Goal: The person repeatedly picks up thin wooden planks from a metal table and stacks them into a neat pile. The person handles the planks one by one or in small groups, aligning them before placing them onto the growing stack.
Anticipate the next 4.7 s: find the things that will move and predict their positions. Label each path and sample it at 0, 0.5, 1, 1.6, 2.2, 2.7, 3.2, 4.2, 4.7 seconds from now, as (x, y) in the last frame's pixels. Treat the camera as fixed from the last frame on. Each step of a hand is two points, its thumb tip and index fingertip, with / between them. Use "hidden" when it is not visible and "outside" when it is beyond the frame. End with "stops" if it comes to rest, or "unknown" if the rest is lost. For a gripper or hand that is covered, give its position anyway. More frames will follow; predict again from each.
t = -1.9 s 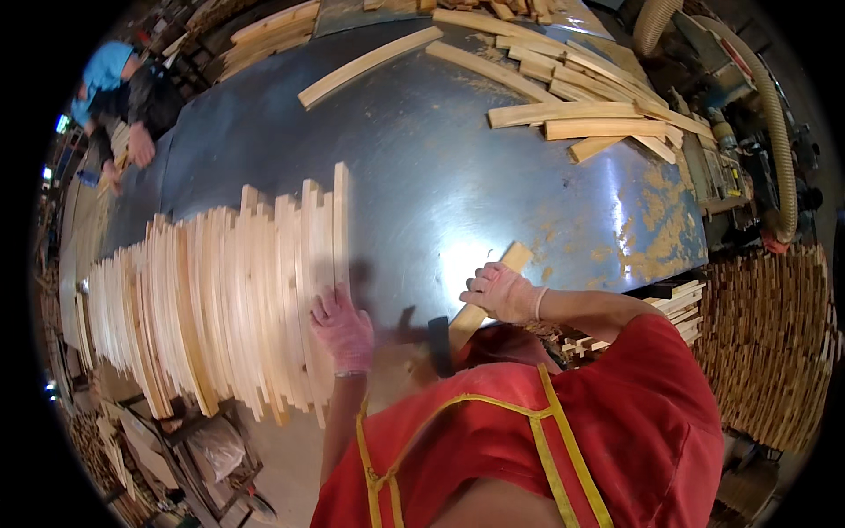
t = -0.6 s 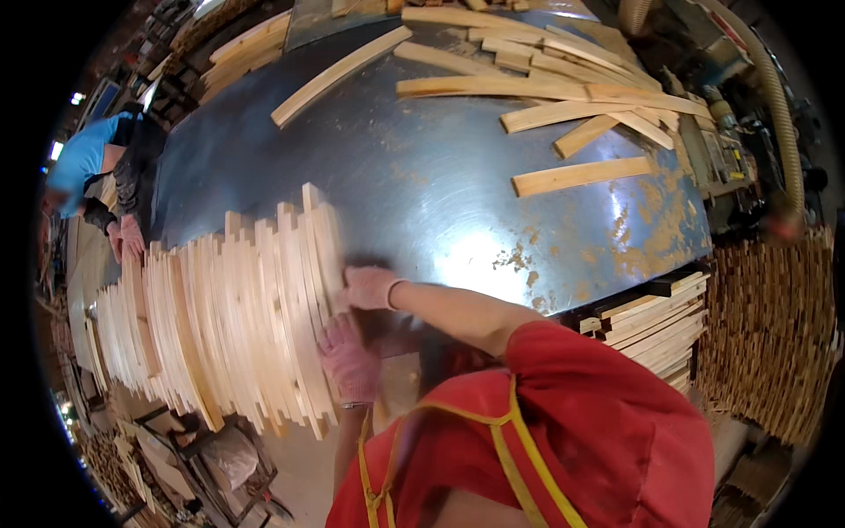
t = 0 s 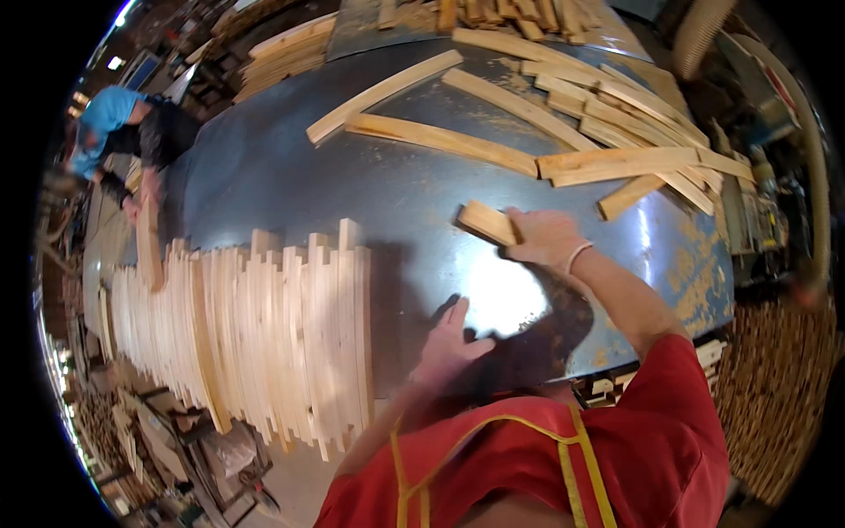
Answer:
short wooden plank: (515, 235) (382, 291) (372, 335) (372, 335) hidden hidden hidden hidden hidden
long orange-streaked plank: (442, 140) (414, 152) (444, 278) (397, 293) (382, 304) stops
golden wooden plank: (618, 161) (618, 161) (618, 161) (525, 268) (541, 258) (652, 449) (636, 436) hidden hidden
wide knotted yellow plank: hidden hidden hidden hidden hidden hidden (659, 188) (556, 173) (417, 261)
slim pale plank: hidden hidden hidden hidden hidden hidden hidden (506, 101) (473, 272)
left hand: (480, 336)/(461, 297) (389, 343)/(370, 323) (431, 344)/(414, 318) (395, 354)/(391, 336) (472, 364)/(473, 331) (448, 355)/(448, 328) (458, 362)/(460, 339) (461, 352)/(447, 319) (438, 297)/(441, 277)
right hand: (512, 252)/(515, 218) (472, 220)/(468, 191) (461, 378)/(464, 337) (511, 265)/(526, 242) (493, 330)/(498, 316) (653, 434)/(656, 433) (642, 421)/(639, 421) (531, 141)/(539, 111) (460, 260)/(457, 239)

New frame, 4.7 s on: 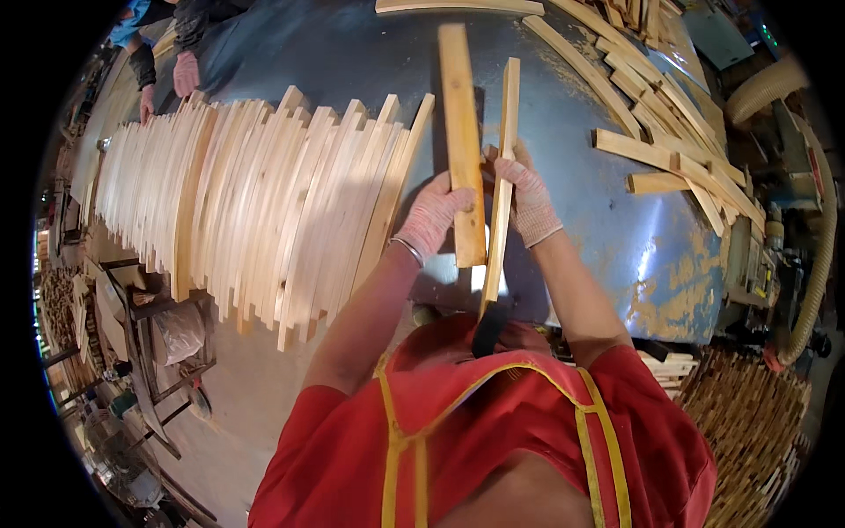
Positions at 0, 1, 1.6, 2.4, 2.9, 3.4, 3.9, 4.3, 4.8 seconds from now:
wide knotted yellow plank: (462, 145) (309, 168) (245, 202) (245, 202) (261, 183) stops
slim pale plank: (502, 185) (399, 220) (399, 220) hidden hidden hidden hidden hidden hidden
light wooden plank: (660, 156) (656, 157) (549, 174) (438, 230) (438, 230) hidden hidden hidden hidden
pale wooden plank: hidden hidden hidden (594, 125) (545, 102) (437, 232) hidden hidden hidden
bundle of pale planks: hidden hidden hidden (372, 233) (372, 233) (372, 233) (414, 195) (426, 181) (328, 196)
left hand: (467, 191)/(473, 176) (299, 238)/(295, 225) (251, 325)/(237, 337) (235, 307)/(263, 288) (260, 248)/(243, 228) (286, 328)/(290, 331) (344, 244)/(344, 244) (367, 183)/(357, 166) (283, 179)/(271, 155)
right hand: (500, 163)/(497, 150) (642, 137)/(651, 115) (546, 177)/(547, 178) (559, 144)/(562, 110) (546, 117)/(546, 97) (439, 198)/(450, 185) (447, 185)/(470, 173) (451, 156)/(471, 148) (415, 198)/(455, 112)

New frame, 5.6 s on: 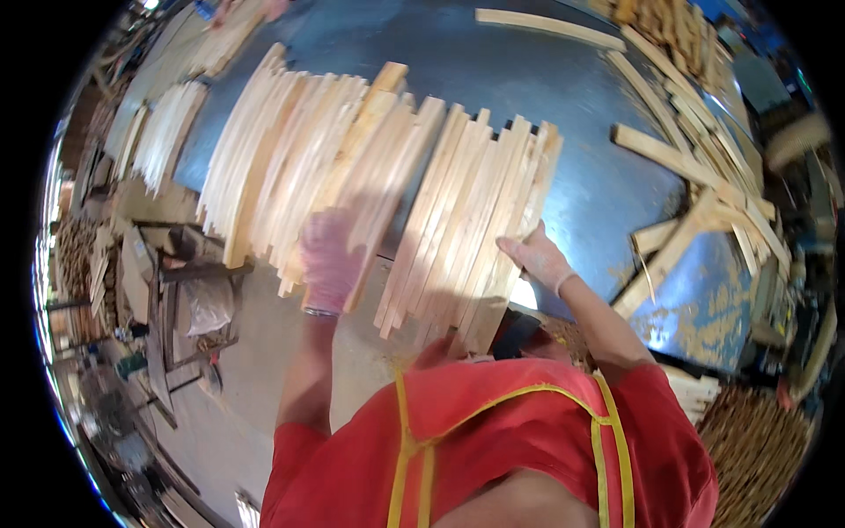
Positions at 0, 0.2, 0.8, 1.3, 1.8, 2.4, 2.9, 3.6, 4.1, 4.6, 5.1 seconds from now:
wide knotted yellow plank: (346, 158) (346, 158) (342, 123) (276, 124) (285, 126) (285, 126) hidden hidden hidden hidden hidden
bundle of pale planks: (469, 224) (444, 229) (398, 163) (327, 154) (342, 146) stops
thin wooden plank: (664, 257) (664, 257) (664, 257) (664, 257) (660, 261) (433, 152) (369, 165) hidden hidden hidden hidden
long tan plank: (680, 164) (680, 164) (680, 164) (680, 164) (680, 164) (497, 115) (450, 140) (381, 160) stops
flat wooden plank: hidden hidden hidden hidden hidden (688, 222) (688, 222) (688, 222) (672, 207) (580, 193) (551, 173)
tan wooden plank: hidden hidden hidden hidden hidden hidden (729, 207) (718, 210) (708, 204) (708, 204) (641, 189)
left hand: (362, 241)/(347, 212) (324, 222)/(300, 210) (324, 207)/(302, 192) (275, 201)/(254, 177) (448, 232)/(450, 192) (408, 208)/(399, 179) (438, 181)/(421, 153) (486, 190)/(490, 150) (550, 232)/(562, 192) (514, 233)/(515, 186) (517, 213)/(515, 198)
right hand: (500, 242)/(536, 225) (475, 253)/(509, 232) (433, 224)/(443, 228) (415, 151)/(423, 139) (662, 235)/(683, 246) (567, 138)/(573, 117) (435, 235)/(438, 228) (687, 212)/(691, 230) (641, 200)/(667, 212) (613, 190)/(615, 181) (648, 215)/(649, 202)

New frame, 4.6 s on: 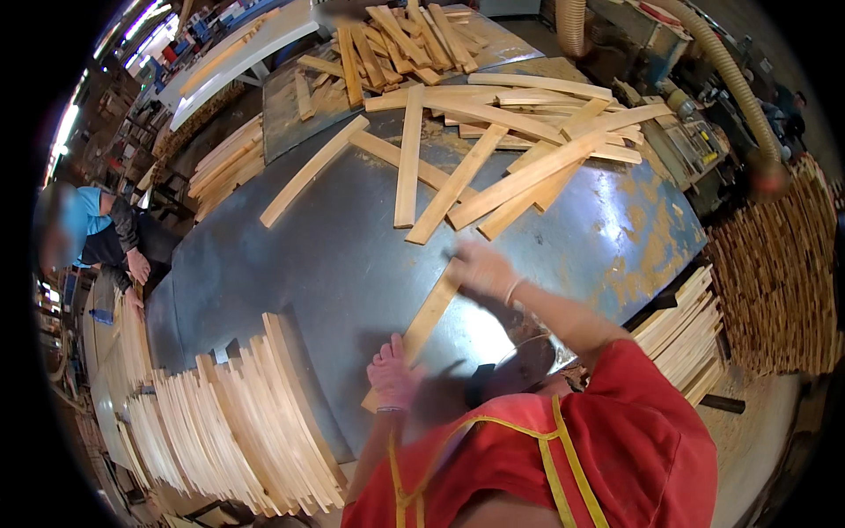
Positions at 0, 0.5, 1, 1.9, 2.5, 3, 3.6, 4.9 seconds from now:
flat wooden plank: (420, 330) (392, 330) (359, 359) hidden hidden hidden hidden hidden
tan wooden plank: (528, 198) (482, 241) (370, 335) (341, 401) (331, 378) (300, 384) hidden hidden
yellowish wooden plank: (456, 182) (456, 182) (456, 182) (385, 258) (341, 369) (313, 382) (329, 391) hidden
long pale plank: hidden hidden hidden (300, 295) (300, 295) (400, 228) (342, 382) (270, 446)
broad wooden plank: hidden hidden hidden hidden hidden (546, 188) (484, 223) (383, 369)
pair of wooden planks: hidden hidden hidden hidden hidden hidden (422, 206) (391, 332)
left hand: (424, 368)/(394, 336) (406, 363)/(400, 347) (397, 381)/(376, 372) (346, 407)/(341, 400) (371, 407)/(337, 394) (334, 427)/(307, 421) (384, 412)/(376, 415) (363, 418)/(335, 405)
right hand: (457, 276)/(456, 259) (506, 254)/(502, 235) (393, 328)/(397, 324) (381, 264)/(382, 249) (358, 340)/(349, 325) (464, 220)/(452, 200) (459, 261)/(464, 236) (392, 353)/(380, 309)

